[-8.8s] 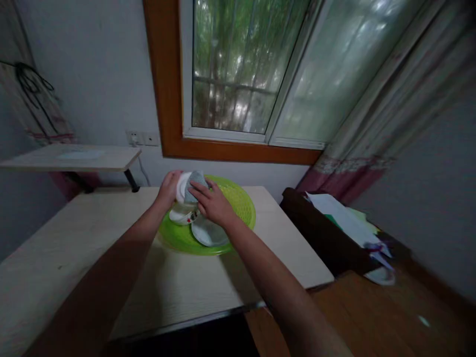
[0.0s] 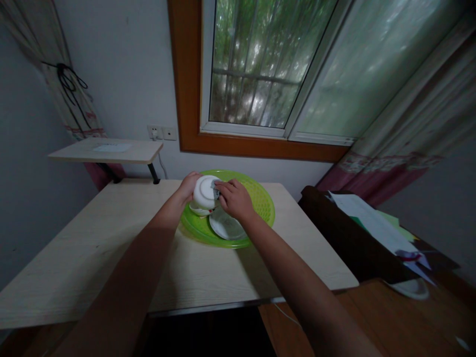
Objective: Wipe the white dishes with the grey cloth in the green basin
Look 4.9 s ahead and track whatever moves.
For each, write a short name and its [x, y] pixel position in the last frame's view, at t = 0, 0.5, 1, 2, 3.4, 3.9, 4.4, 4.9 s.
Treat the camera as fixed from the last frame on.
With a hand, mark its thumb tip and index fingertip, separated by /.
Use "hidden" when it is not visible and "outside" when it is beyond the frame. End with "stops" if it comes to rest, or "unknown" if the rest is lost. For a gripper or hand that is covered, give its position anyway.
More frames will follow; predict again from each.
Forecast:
white bowl with pink flowers: hidden hidden [207, 191] [210, 193] [222, 183] [221, 185] [223, 197] [223, 197]
grey cloth: [217, 194] [211, 194] [220, 199] [225, 191] [238, 185] [236, 182] [239, 198] [240, 196]
right hand: [219, 196]/[213, 189] [215, 202]/[205, 196] [224, 196]/[217, 193] [217, 193]/[220, 178] [229, 184]/[235, 169] [229, 184]/[230, 168] [240, 196]/[236, 183] [246, 200]/[241, 189]

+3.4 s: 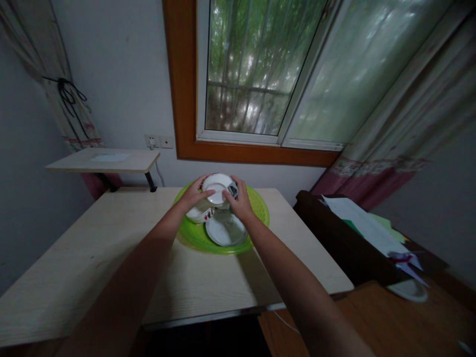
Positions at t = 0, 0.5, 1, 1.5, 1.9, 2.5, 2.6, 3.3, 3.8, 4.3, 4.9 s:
white bowl with pink flowers: [218, 190] [216, 193] [219, 204] [218, 205] [217, 205] [215, 203] [215, 204] [216, 208] [221, 211] [215, 208] [218, 204]
grey cloth: [233, 192] [231, 190] [235, 205] [234, 203] [219, 210] [229, 206] [221, 205] [228, 203] [240, 208] [218, 207] [236, 217]
left hand: [215, 192]/[211, 175] [211, 195]/[207, 183] [214, 211]/[206, 196] [216, 214]/[206, 198] [215, 217]/[209, 199] [216, 215]/[207, 197] [216, 216]/[208, 198] [217, 219]/[211, 200] [218, 223]/[213, 202] [215, 221]/[211, 201] [216, 219]/[205, 201]
right hand: [225, 191]/[230, 177] [224, 192]/[225, 176] [235, 203]/[231, 190] [241, 207]/[235, 196] [226, 216]/[219, 206] [232, 209]/[226, 199] [226, 213]/[218, 202] [231, 206]/[223, 196] [243, 205]/[236, 198] [224, 215]/[215, 199] [241, 209]/[237, 214]

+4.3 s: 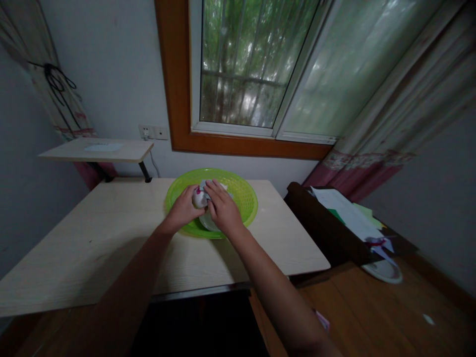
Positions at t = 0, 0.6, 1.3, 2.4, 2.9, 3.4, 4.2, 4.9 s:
grey cloth: [206, 193] [224, 204] [214, 190] [212, 192] [217, 194] [216, 192] [226, 196] [219, 194]
left hand: [205, 207]/[201, 188] [205, 205]/[195, 189] [205, 207]/[197, 193] [201, 204]/[192, 191] [201, 204]/[191, 191] [202, 204]/[193, 192] [204, 204]/[196, 187] [202, 205]/[194, 192]
right hand: [211, 200]/[203, 186] [229, 196]/[226, 201] [221, 204]/[213, 185] [216, 201]/[210, 184] [214, 202]/[214, 181] [213, 203]/[213, 182] [213, 202]/[222, 183] [213, 202]/[219, 179]

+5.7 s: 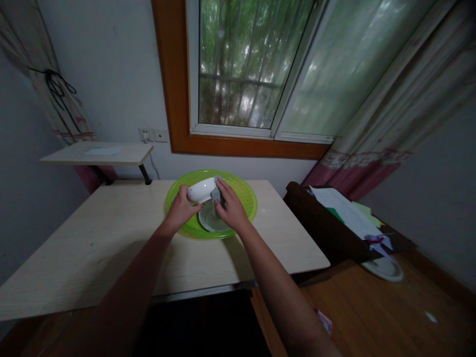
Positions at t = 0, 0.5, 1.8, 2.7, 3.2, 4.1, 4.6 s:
right hand: [217, 202]/[215, 182] [222, 201]/[216, 183] [224, 197]/[220, 184] [214, 204]/[207, 189] [227, 194]/[222, 182] [214, 202]/[212, 184] [223, 195]/[217, 182]

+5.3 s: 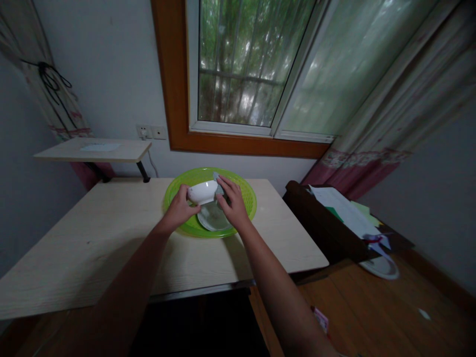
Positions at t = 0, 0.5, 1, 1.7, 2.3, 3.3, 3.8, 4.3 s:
grey cloth: [219, 187] [224, 194] [226, 193] [220, 188] [220, 188] [212, 193] [221, 188] [215, 192]
right hand: [218, 195]/[216, 179] [210, 198]/[220, 178] [212, 199]/[221, 178] [213, 198]/[219, 178] [220, 197]/[216, 184] [216, 200]/[209, 194] [221, 193]/[218, 187] [217, 197]/[213, 192]

